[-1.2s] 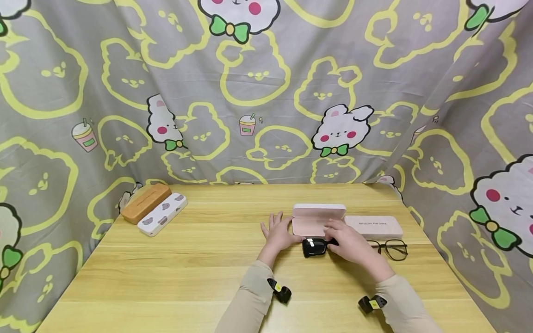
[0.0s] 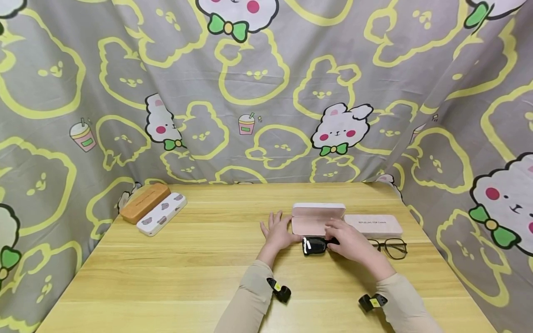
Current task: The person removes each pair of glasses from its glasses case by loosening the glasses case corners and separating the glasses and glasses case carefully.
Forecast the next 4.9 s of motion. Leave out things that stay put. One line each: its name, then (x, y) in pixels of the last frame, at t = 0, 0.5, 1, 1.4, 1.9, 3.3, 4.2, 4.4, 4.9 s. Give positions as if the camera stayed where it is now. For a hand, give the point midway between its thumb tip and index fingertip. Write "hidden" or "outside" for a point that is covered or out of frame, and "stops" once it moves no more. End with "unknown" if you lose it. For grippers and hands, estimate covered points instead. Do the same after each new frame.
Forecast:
right hand: (331, 246) (330, 244) (331, 235) (334, 229) (334, 218) (327, 201) (324, 203) (324, 205) (324, 209)

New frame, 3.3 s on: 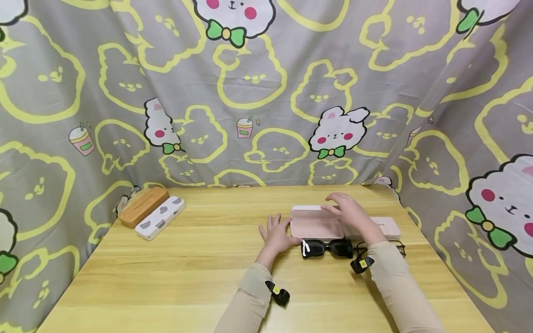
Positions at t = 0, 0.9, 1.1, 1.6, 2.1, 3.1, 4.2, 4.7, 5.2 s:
right hand: (325, 204) (322, 206) (322, 207) (322, 211) (321, 213) (322, 220) (322, 223) (322, 225) (322, 228)

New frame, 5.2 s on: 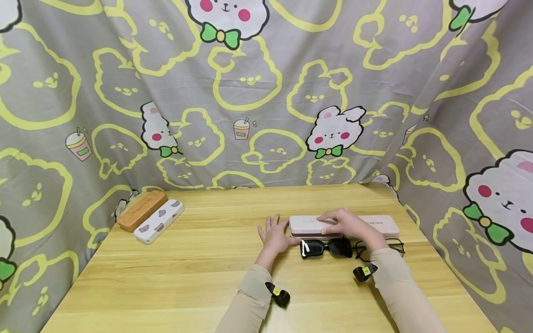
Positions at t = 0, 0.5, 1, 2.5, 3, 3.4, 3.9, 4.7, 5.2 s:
left hand: (296, 230) (296, 230) (296, 231) (295, 232) (287, 225) (278, 221) (255, 218) (209, 214) (185, 217)
right hand: (320, 227) (320, 229) (320, 231) (320, 227) (319, 219) (316, 217) (302, 218) (260, 226) (242, 224)

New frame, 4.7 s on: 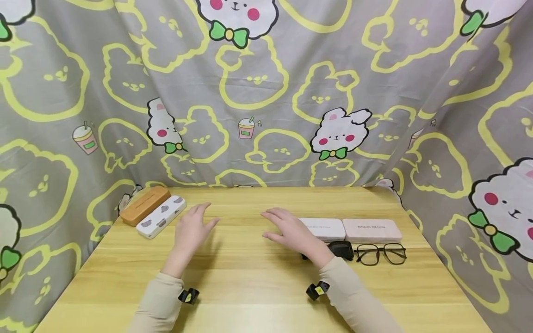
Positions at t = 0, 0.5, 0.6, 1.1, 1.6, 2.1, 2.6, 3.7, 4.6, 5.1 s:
white glasses case with gray bear pattern: (162, 216) (162, 216) (162, 216) (162, 216) (162, 216) (162, 215) (163, 215) (164, 213) (172, 206) (176, 205)
left hand: (212, 211) (188, 214) (184, 214) (170, 214) (160, 217) (155, 221) (155, 222) (153, 220) (161, 211) (168, 208)
right hand: (262, 225) (245, 223) (240, 223) (224, 222) (210, 221) (201, 220) (197, 221) (185, 220) (181, 211) (187, 205)

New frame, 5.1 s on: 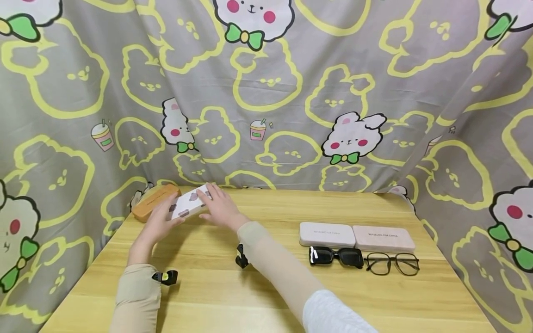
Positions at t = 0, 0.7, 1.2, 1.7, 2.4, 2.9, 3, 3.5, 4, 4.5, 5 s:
white glasses case with gray bear pattern: (187, 203) (200, 206) (213, 208) (222, 209) (238, 210) (248, 214) (249, 214) (257, 218) (263, 223) (269, 227) (271, 229)
left hand: (178, 207) (189, 209) (202, 210) (212, 210) (230, 213) (241, 215) (243, 216) (249, 219) (255, 225) (260, 229) (263, 231)
right hand: (196, 204) (207, 204) (218, 204) (228, 206) (245, 210) (255, 214) (257, 215) (263, 219) (269, 225) (275, 230) (277, 233)

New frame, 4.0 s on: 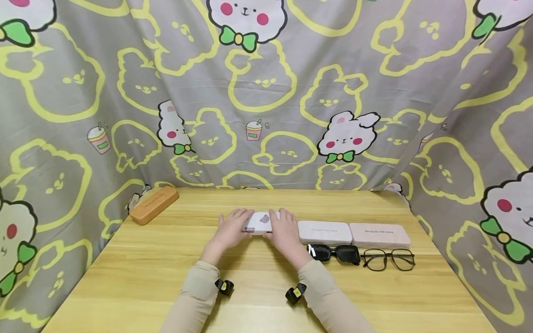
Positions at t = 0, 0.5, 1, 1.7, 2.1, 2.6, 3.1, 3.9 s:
white glasses case with gray bear pattern: (261, 222) (266, 226) (268, 228) stops
left hand: (252, 224) (258, 228) (260, 230) (264, 231) (262, 228) (257, 225) (255, 229) (256, 232)
right hand: (267, 224) (272, 229) (275, 232) (278, 234) (277, 232) (271, 226) (269, 231) (269, 233)

